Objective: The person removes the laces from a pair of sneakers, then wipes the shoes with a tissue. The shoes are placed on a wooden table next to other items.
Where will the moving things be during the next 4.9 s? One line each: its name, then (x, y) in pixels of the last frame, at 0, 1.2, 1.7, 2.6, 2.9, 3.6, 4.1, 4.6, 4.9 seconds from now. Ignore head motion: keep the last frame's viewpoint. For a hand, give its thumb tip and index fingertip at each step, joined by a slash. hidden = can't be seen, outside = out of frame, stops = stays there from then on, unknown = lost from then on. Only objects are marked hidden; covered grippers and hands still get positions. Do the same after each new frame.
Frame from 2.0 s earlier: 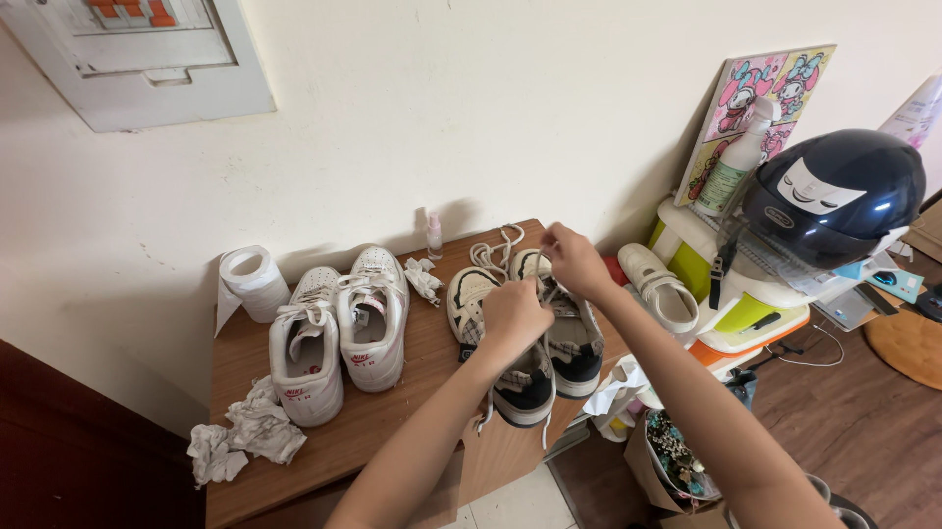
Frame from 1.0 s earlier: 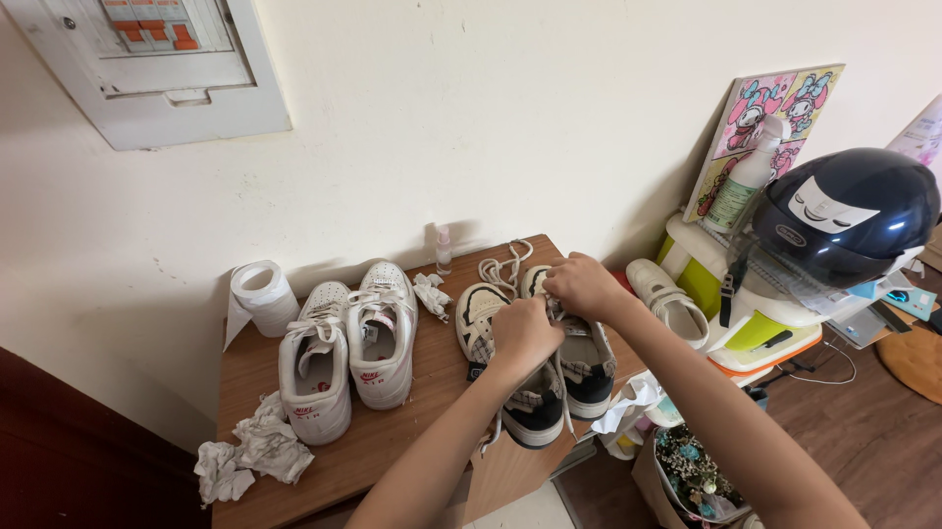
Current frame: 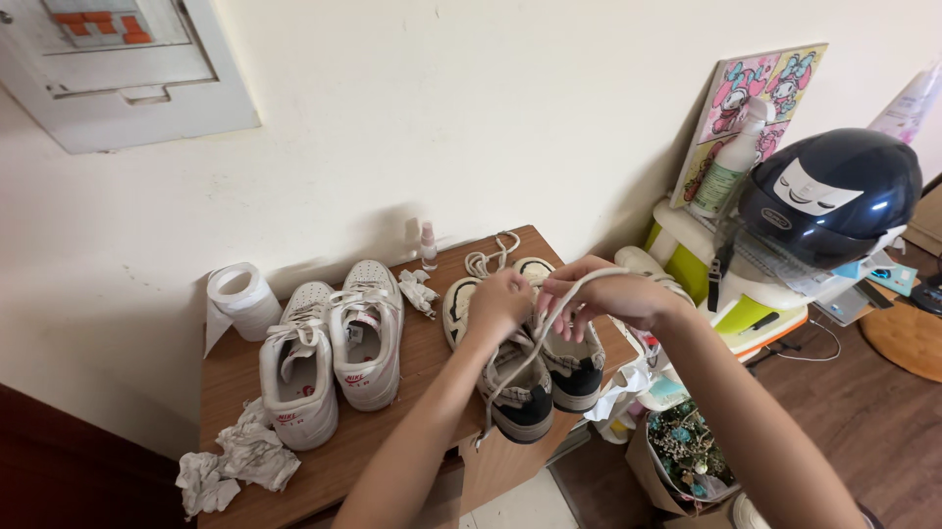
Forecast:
off-white shoelace: (548, 320) (527, 335) (529, 333) (543, 288) (531, 312) (520, 229) (598, 294) (555, 354) (557, 304)
left hand: (536, 290)/(530, 295) (556, 288)/(559, 288) (548, 272)/(564, 267) (525, 210)/(539, 216) (532, 264)/(573, 238) (481, 132)/(499, 142) (633, 221)/(666, 275) (577, 334)/(563, 323) (557, 353)/(562, 359)
right hand: (558, 286)/(552, 306) (564, 312)/(570, 300) (565, 307)/(569, 312) (565, 311)/(568, 313) (564, 309)/(569, 312) (566, 310)/(570, 314) (554, 276)/(553, 266) (546, 273)/(549, 262) (552, 244)/(553, 238)

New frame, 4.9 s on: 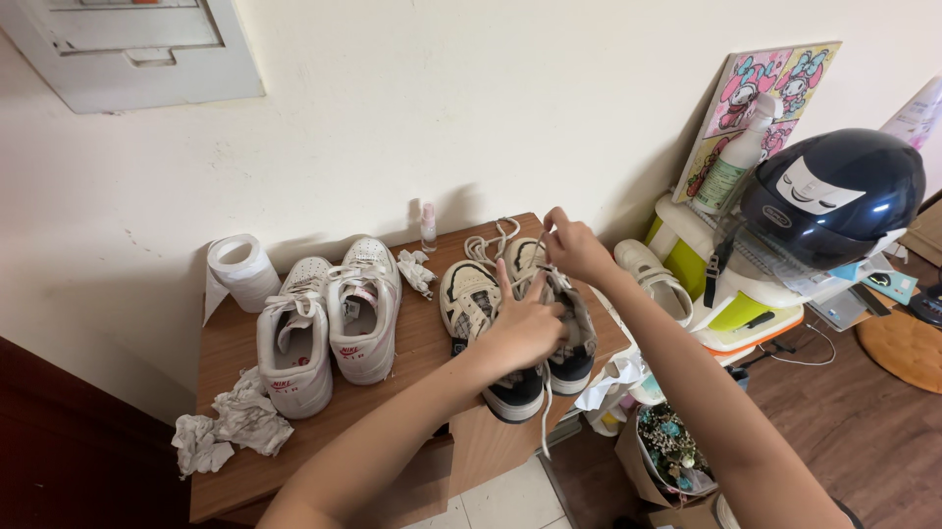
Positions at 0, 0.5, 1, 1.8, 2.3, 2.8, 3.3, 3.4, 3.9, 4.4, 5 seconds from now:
off-white shoelace: (549, 294) (537, 284) (524, 288) (561, 267) (564, 282) (538, 249) (542, 249) (541, 229) (523, 124) (558, 90) (572, 230)
left hand: (546, 341)/(551, 347) (545, 278)/(540, 277) (522, 252)/(519, 253) (516, 256)/(514, 254) (524, 259)/(521, 263) (511, 225)/(512, 232) (536, 238)/(529, 249) (536, 219)/(536, 233) (499, 37)/(505, 45) outside (539, 274)/(559, 243)
right hand: (547, 234)/(548, 229) (541, 252)/(533, 246) (551, 292)/(530, 274) (581, 233)/(579, 236) (620, 333)/(592, 318) (536, 288)/(546, 288) (528, 292)/(539, 289) (528, 292)/(539, 289) (531, 293)/(541, 294) (532, 287)/(548, 276) (562, 221)/(550, 232)

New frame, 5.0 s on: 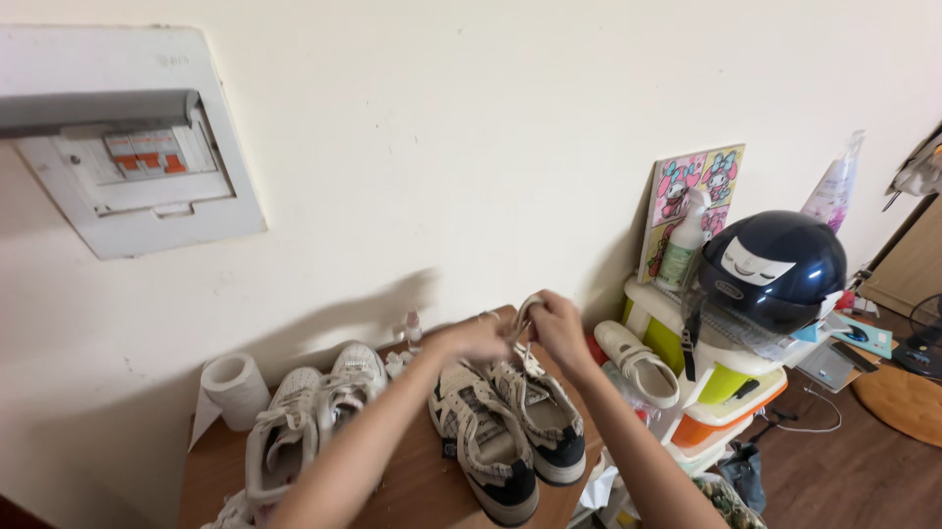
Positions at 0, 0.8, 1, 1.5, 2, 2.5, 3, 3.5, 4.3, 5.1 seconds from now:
cream and black sneaker: (480, 439) (480, 439) (480, 439) (480, 439) (480, 439) (458, 431) (482, 419) stops
cream and black sneaker: (539, 411) (532, 424) (535, 422) (496, 385) stops
off-white shoelace: (523, 323) (495, 149) (515, 240) (443, 335) (465, 334) stops
small pink spray bottle: (414, 332) (414, 332) (414, 332) (414, 332) (414, 332) (406, 324) (414, 303) (452, 393) (454, 439) (422, 365)
small clear bottle cap: (412, 319) (412, 319) (412, 319) (412, 319) (408, 316) (404, 313) (407, 292) (458, 370) hidden hidden
left hand: (515, 360)/(531, 328) (489, 140)/(494, 165) (521, 231)/(524, 241) (448, 321)/(450, 315) (401, 313)/(398, 304) (410, 335)/(390, 328) (425, 300)/(412, 305) (443, 376)/(468, 397) (452, 410)/(472, 452) (438, 371)/(435, 347)
right hand: (530, 309)/(521, 319) (508, 391)/(527, 382) (512, 376)/(526, 365) (510, 365)/(513, 356) (500, 359)/(500, 366) (481, 443)/(468, 402) (528, 403)/(499, 381) (480, 375)/(469, 376) (577, 303)/(592, 311) (503, 416)/(514, 416)

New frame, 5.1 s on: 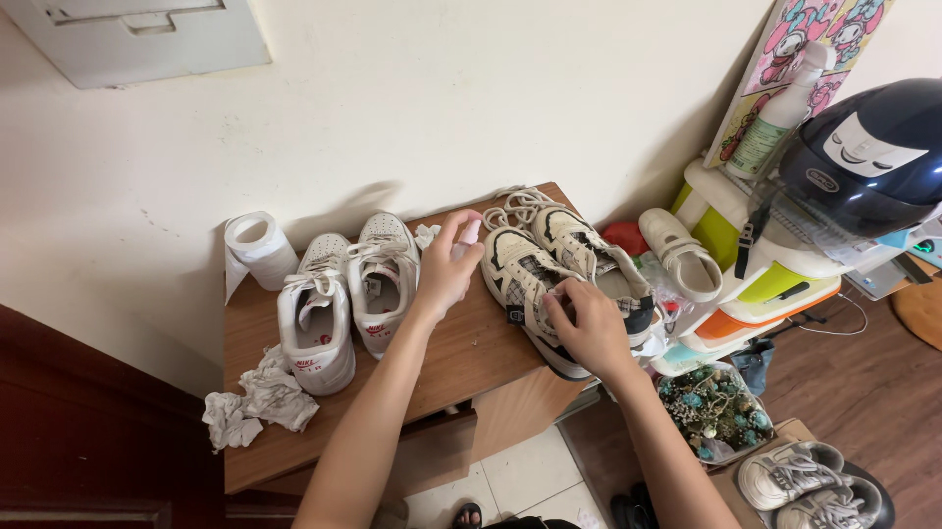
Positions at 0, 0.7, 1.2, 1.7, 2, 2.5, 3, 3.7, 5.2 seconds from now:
cream and black sneaker: (536, 298) (534, 299) (546, 289) (548, 282) (543, 283) (529, 308) (526, 326) (525, 317) (525, 310)
small pink spray bottle: (465, 240) (479, 224) (455, 261) (518, 318) (513, 324) (461, 246) (536, 290) (493, 248) (464, 240)
left hand: (480, 248)/(479, 222) (493, 232)/(491, 203) (473, 264)/(471, 239) (537, 320)/(536, 287) (528, 326)/(524, 291) (471, 256)/(478, 229) (547, 305)/(561, 276) (509, 256)/(516, 230) (474, 242)/(469, 199)
right hand: (548, 299)/(558, 300) (551, 294)/(564, 296) (613, 244)/(601, 258) (612, 238)/(601, 256) (602, 240)/(592, 259) (517, 384)/(533, 373) (498, 409)/(527, 399) (500, 400)/(528, 395) (533, 290)/(535, 295)

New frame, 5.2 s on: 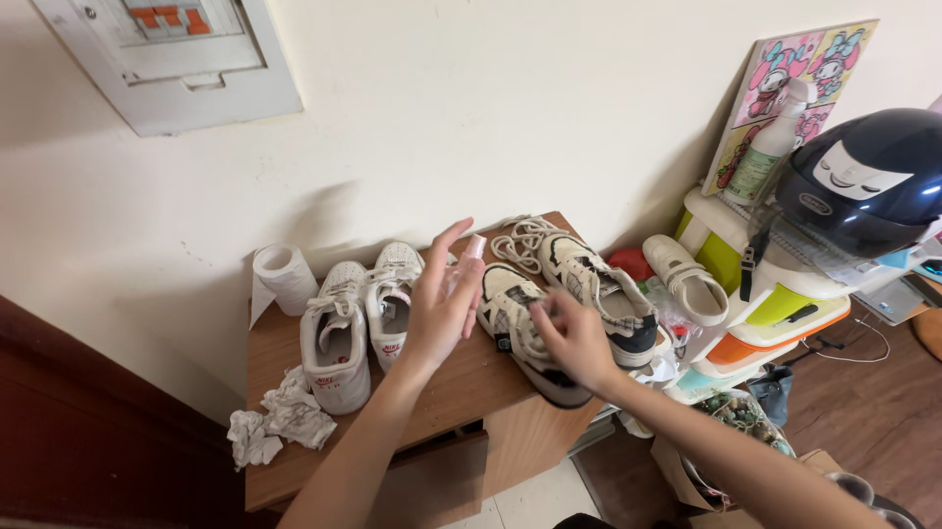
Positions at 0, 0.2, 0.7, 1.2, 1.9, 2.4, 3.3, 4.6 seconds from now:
small pink spray bottle: (468, 260) (494, 291) (514, 290) (512, 274) (463, 229) stops
small clear bottle cap: hidden hidden (531, 259) (514, 256) (463, 212) stops
crumpled white tissue: (439, 269) (439, 269) (439, 269) (439, 269) (465, 260) (488, 255) (474, 246) (477, 285)
left hand: (478, 263)/(473, 226) (494, 277)/(499, 252) (511, 284)/(508, 258) (509, 254)/(500, 229) (467, 281)/(459, 266) (483, 265)/(490, 255) (479, 253)/(476, 257) (471, 294)/(474, 287)
right hand: (536, 309)/(538, 315) (544, 291)/(535, 296) (546, 253)/(538, 245) (526, 246)/(526, 244) (466, 226)/(466, 202) (511, 302)/(519, 301) (504, 350)/(502, 308) (505, 353)/(503, 312)

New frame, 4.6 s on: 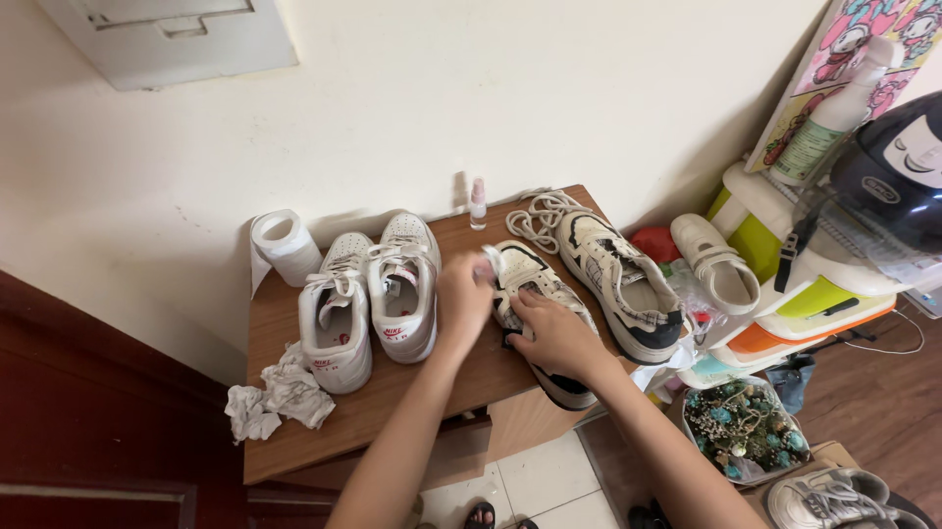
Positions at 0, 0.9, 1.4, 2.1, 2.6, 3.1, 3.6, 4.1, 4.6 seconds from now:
cream and black sneaker: (540, 319) (539, 318) (544, 324) (559, 312) (565, 315) (556, 313) (551, 312) (566, 318) (563, 308)
crumpled white tissue: (490, 262) (492, 230) (489, 247) (482, 239) (484, 271) (503, 320) (474, 292) (535, 265) (523, 356)
left hand: (484, 272)/(487, 265) (490, 241)/(490, 234) (488, 260)/(483, 252) (484, 256)/(479, 248) (490, 290)/(487, 286) (511, 337)/(510, 327) (467, 292)/(473, 282) (534, 266)/(531, 265) (511, 349)/(510, 351)
right hand: (515, 337)/(517, 294) (511, 334)/(514, 292) (560, 332)/(519, 273) (547, 326)/(539, 258) (558, 322)/(543, 261) (550, 327)/(535, 262) (562, 333)/(586, 337) (572, 318)/(593, 333) (588, 304)/(599, 323)

